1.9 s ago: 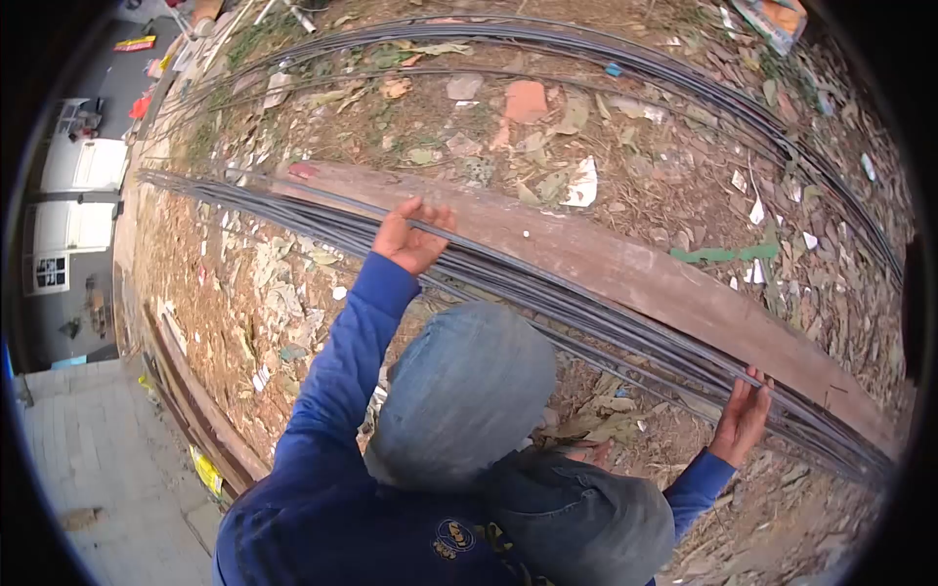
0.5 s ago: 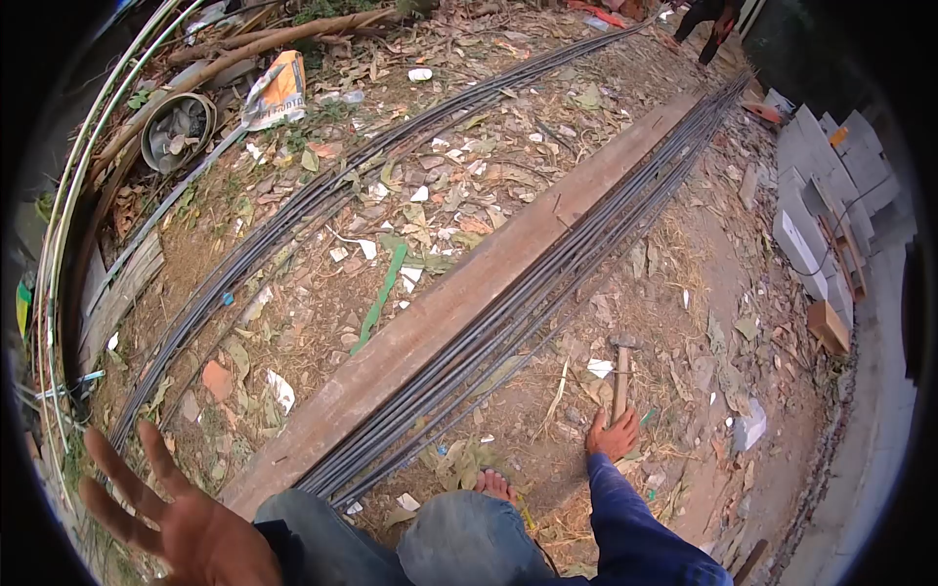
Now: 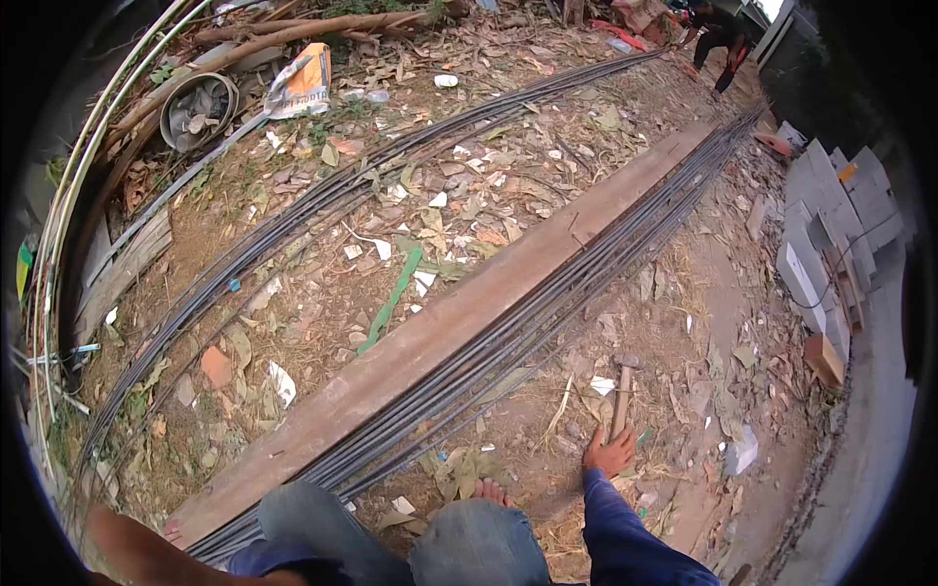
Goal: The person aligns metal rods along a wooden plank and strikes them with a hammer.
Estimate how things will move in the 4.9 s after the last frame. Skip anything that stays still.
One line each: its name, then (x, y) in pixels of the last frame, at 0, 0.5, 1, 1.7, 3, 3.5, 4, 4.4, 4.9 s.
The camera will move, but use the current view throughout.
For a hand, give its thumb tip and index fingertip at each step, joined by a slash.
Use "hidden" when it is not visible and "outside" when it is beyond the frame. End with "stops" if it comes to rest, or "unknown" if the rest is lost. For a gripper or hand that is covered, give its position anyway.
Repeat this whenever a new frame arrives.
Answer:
long steel rebar rod: hidden hidden hidden hidden (325, 289) (279, 267) (298, 274) (272, 365) (310, 472)
right hand: (602, 429)/(630, 426) (602, 430)/(631, 426) (603, 428)/(631, 425) (608, 425)/(636, 420) (333, 300)/(324, 265) (295, 276)/(269, 248) (299, 284)/(315, 264) (274, 370)/(310, 349) (345, 471)/(360, 447)

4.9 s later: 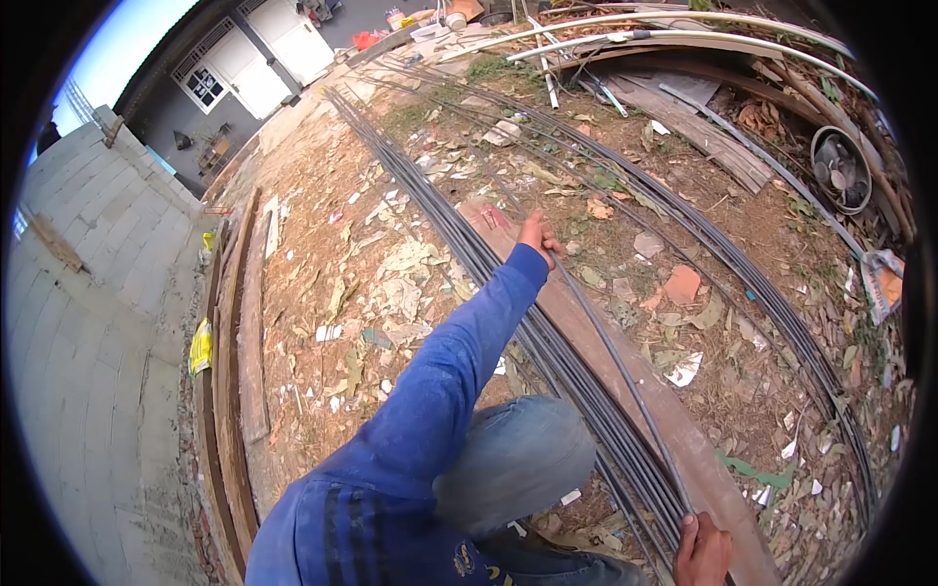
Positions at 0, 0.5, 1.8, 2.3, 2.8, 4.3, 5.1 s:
long steel rebar rod: (667, 461) (676, 476) (620, 519) (660, 565) (642, 532) (672, 467) (672, 439)
left hand: (536, 203)/(549, 219) (525, 196)/(536, 213) (482, 268)/(493, 278) (508, 247)/(496, 253) (498, 226)/(493, 230) (503, 235)/(502, 241) (521, 242)/(532, 255)
right hand: (692, 520)/(699, 519) (689, 536)/(692, 544) outside (650, 566)/outside (634, 535)/(646, 558) (663, 454)/(682, 471) (672, 449)/(683, 452)

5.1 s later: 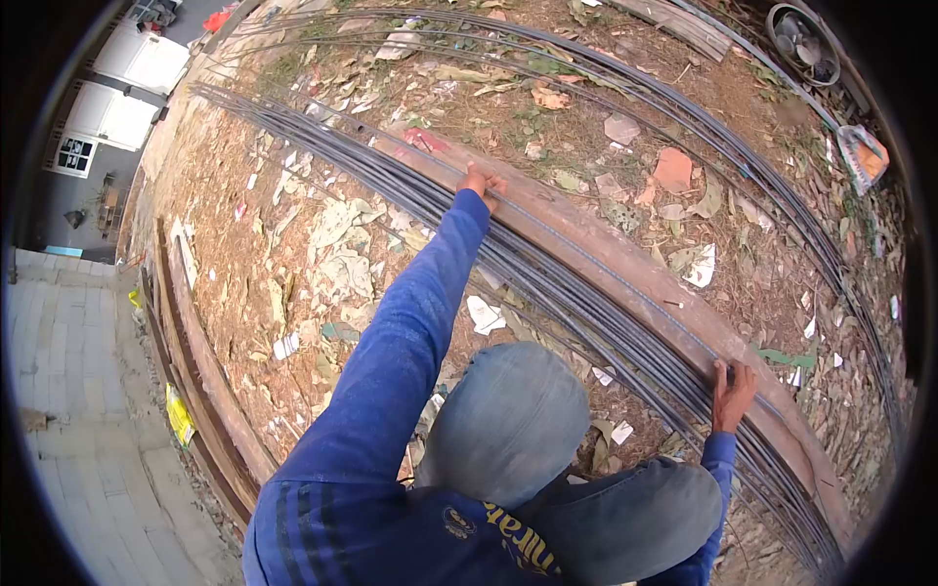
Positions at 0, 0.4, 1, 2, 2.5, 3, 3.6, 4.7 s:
wooden-handled hammer: hidden hidden (711, 564) outside (690, 338) (636, 334) (629, 316) (655, 119)
long steel rebar rod: (711, 349) (705, 352) (713, 358) (717, 359) (725, 369) (710, 347) (708, 338) (726, 355)
left hand: (470, 162)/(488, 174) (560, 193)/(537, 161) (594, 216)/(586, 202) (591, 217)/(580, 208) (585, 218)/(578, 212) (581, 203)/(573, 205) (584, 202)/(571, 212) (587, 201)/(577, 206)
right hand: (718, 364)/(729, 364) (714, 365)/(725, 364) (684, 565)/(679, 581) (702, 573)/(698, 570) (705, 394)/(687, 409) (659, 372)/(662, 398) (658, 352)/(665, 381) (701, 205)/(697, 267)

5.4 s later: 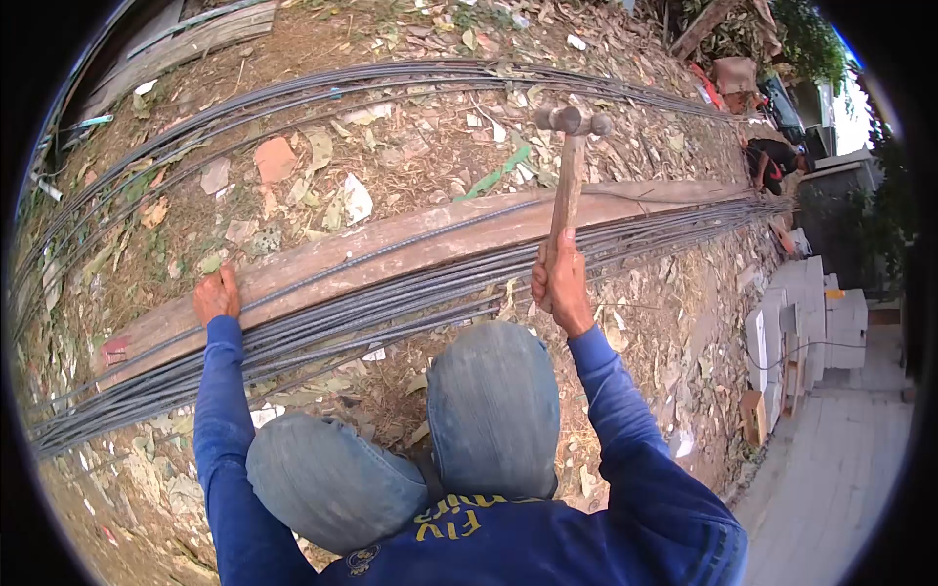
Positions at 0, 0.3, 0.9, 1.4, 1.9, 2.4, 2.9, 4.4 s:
wooden-handled hammer: (566, 190) (477, 259) (521, 321) (552, 366) stops
long steel rebar rod: (454, 226) (475, 220) (488, 218) (496, 226) (498, 224) (469, 245) (427, 224) (493, 242)
left hand: (224, 264)/(221, 279) (223, 264)/(220, 279) (262, 308)/(256, 297) (244, 315)/(239, 308) (243, 331)/(238, 323) (251, 323)/(245, 313) (245, 294)/(235, 288) (288, 262)/(278, 248)
right hand: (563, 231)/(538, 267) (497, 298)/(503, 330) (531, 320)/(552, 293) (483, 241)/(491, 222) (496, 228)/(503, 220) (515, 234)/(519, 222) (515, 203)/(518, 196) (479, 249)/(500, 240)

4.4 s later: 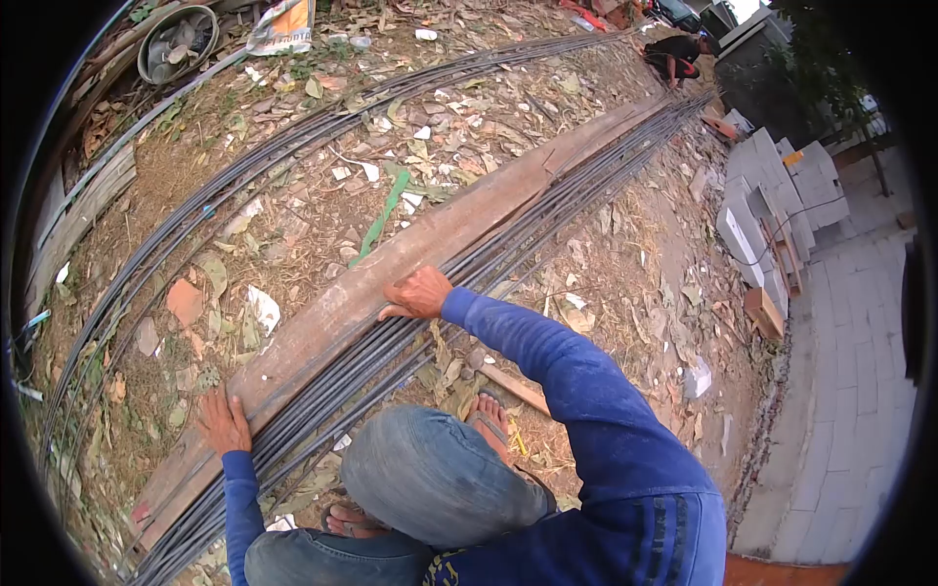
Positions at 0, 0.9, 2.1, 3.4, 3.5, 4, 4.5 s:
wooden-handled hammer: (510, 384) (510, 384) (458, 359) (451, 413) (447, 409) (448, 415) (444, 419)
long steel rebar rod: (396, 296) (375, 289) (358, 301) (360, 322) (372, 317) (392, 290) (410, 266)
left hand: (230, 397)/(218, 385) (227, 381)/(226, 385) (234, 382)/(228, 385) (234, 379)/(228, 383) (235, 380)/(228, 387) (233, 359)/(231, 374) (389, 295)/(364, 252)
right hand: (380, 314)/(400, 292) (365, 299)/(389, 281) (487, 402)/(491, 423) (472, 446)/(492, 448) (467, 445)/(488, 447) (443, 440)/(463, 453) (430, 451)/(450, 465)

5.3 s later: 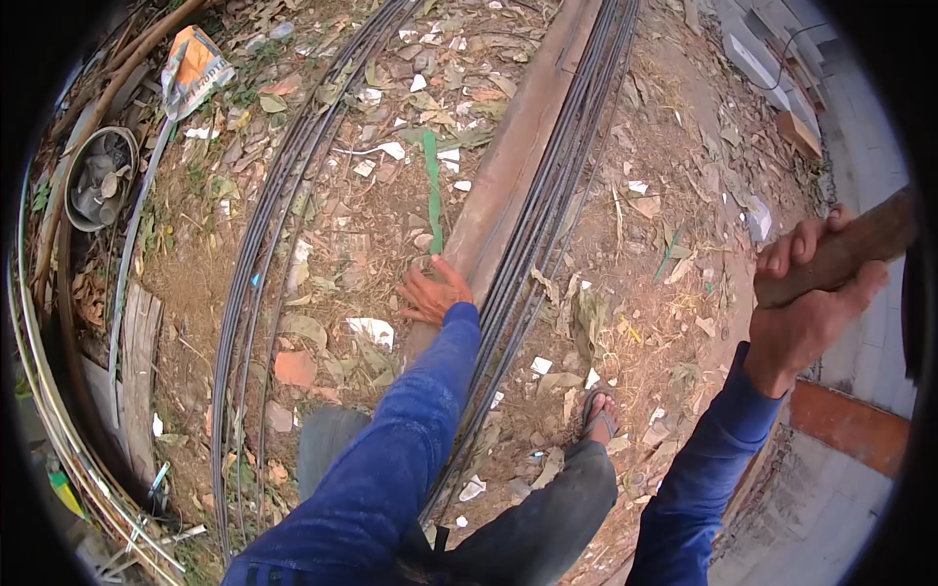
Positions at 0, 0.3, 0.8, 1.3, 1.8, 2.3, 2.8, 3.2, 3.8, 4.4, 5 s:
wooden-handled hammer: (850, 246) (570, 182) (665, 175) (585, 267) (558, 204) (710, 243) (630, 220) (610, 273) (602, 280) stops
long steel rebar rod: (491, 234) (487, 237) (499, 245) (504, 242) (497, 228) (489, 237) (511, 235) (517, 216) (516, 199) (501, 224) (498, 223)
left hand: (438, 255)/(415, 265) (446, 256)/(413, 257) (458, 253)/(431, 257) (506, 280)/(446, 245) (488, 269)/(442, 249) (493, 271)/(441, 248) (532, 261)/(489, 244) (507, 237)/(487, 253) (498, 231)/(485, 244) (464, 230)/(449, 231) (458, 230)/(445, 244)
right hand: (878, 267)/(819, 215) (574, 214)/(566, 235) (660, 234)/(635, 261) (595, 289)/(569, 298) (566, 229)/(540, 238) (680, 236)/(649, 224) (622, 252)/(595, 265) (603, 282)/(627, 278) (539, 217)/(537, 206) (496, 230)/(495, 245) (491, 231)/(505, 238)

